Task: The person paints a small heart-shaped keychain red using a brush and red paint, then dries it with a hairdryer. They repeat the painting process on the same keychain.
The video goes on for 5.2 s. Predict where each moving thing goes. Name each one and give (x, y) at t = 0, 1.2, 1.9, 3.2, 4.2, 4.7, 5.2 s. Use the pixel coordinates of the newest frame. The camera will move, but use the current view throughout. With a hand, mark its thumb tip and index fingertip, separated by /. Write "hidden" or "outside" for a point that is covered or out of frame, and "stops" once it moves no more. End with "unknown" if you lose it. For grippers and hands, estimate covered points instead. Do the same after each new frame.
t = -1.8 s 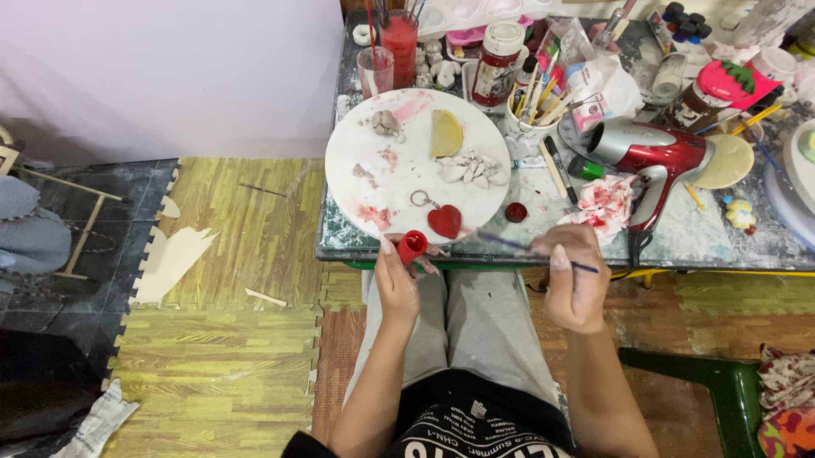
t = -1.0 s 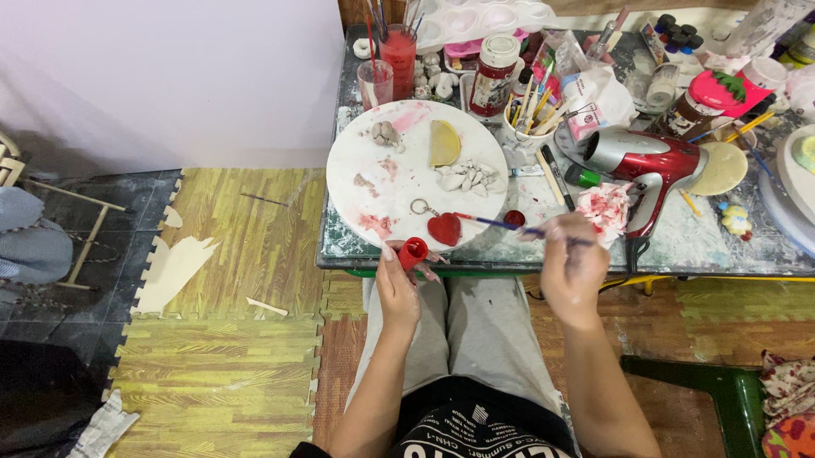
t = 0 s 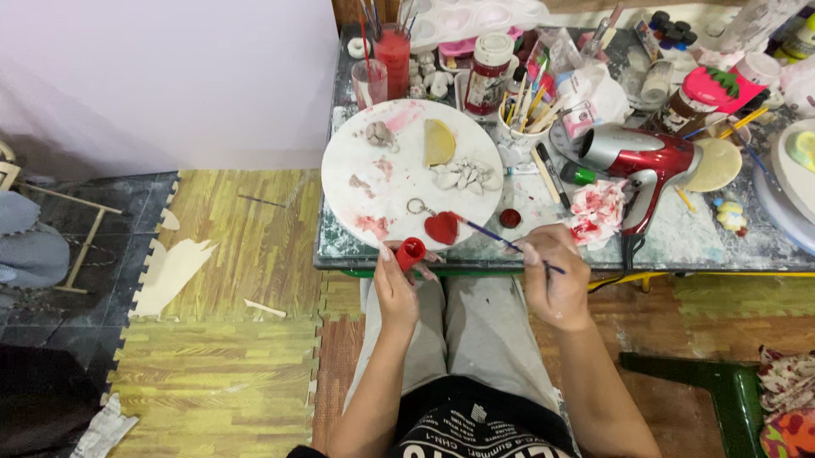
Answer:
blue-handled paintbrush: (508, 243) (535, 221) (528, 241) (524, 253) (518, 260) (488, 246) (518, 255)
right hand: (532, 247)/(528, 248) (571, 202)/(563, 216) (557, 230)/(549, 242) (551, 238)/(539, 249) (539, 246)/(527, 259) (520, 242)/(510, 253) (555, 236)/(536, 248)

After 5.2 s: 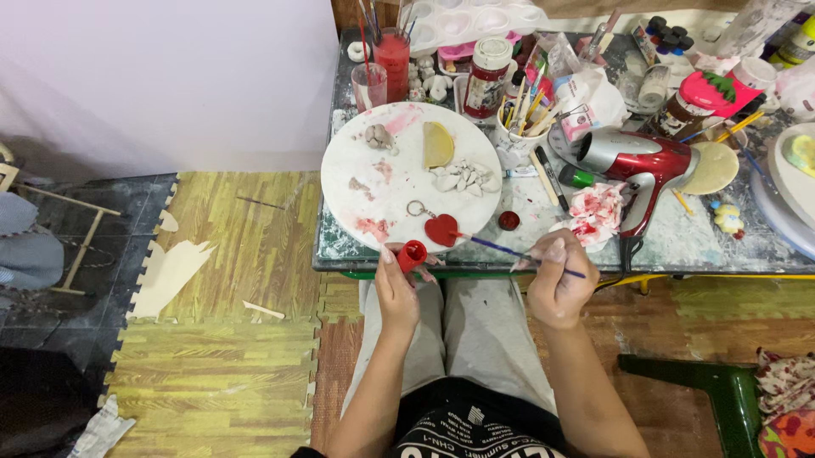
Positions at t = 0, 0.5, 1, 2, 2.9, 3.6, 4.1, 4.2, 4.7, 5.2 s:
blue-handled paintbrush: (517, 254) (511, 240) (532, 253) (538, 250) (517, 246) (514, 264) (517, 249) (516, 262) (515, 256) (516, 270)
right hand: (554, 236)/(535, 248) (543, 236)/(531, 246) (589, 250)/(557, 255) (591, 236)/(565, 246) (553, 238)/(538, 249) (549, 250)/(533, 257) (554, 247)/(540, 257) (551, 252)/(536, 260) (550, 252)/(533, 257) (550, 257)/(530, 265)

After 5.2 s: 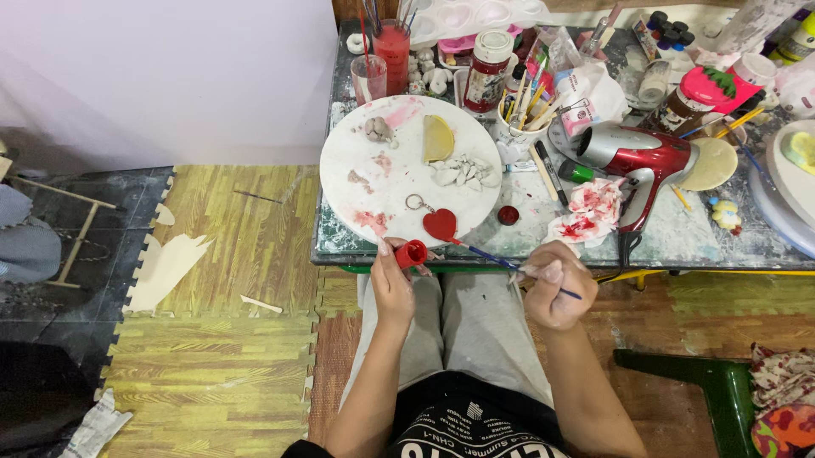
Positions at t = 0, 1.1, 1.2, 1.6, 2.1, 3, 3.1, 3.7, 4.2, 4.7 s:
blue-handled paintbrush: (516, 268) (513, 248) (512, 253) (521, 260) (504, 234) (509, 233) (514, 245) (521, 242) (508, 257) (499, 241)
right hand: (550, 255)/(530, 263) (551, 248)/(533, 254) (550, 250)/(533, 252) (562, 245)/(536, 254) (541, 231)/(526, 242) (546, 226)/(531, 239) (551, 229)/(534, 244) (566, 232)/(545, 244) (544, 242)/(526, 258) (526, 237)/(513, 246)

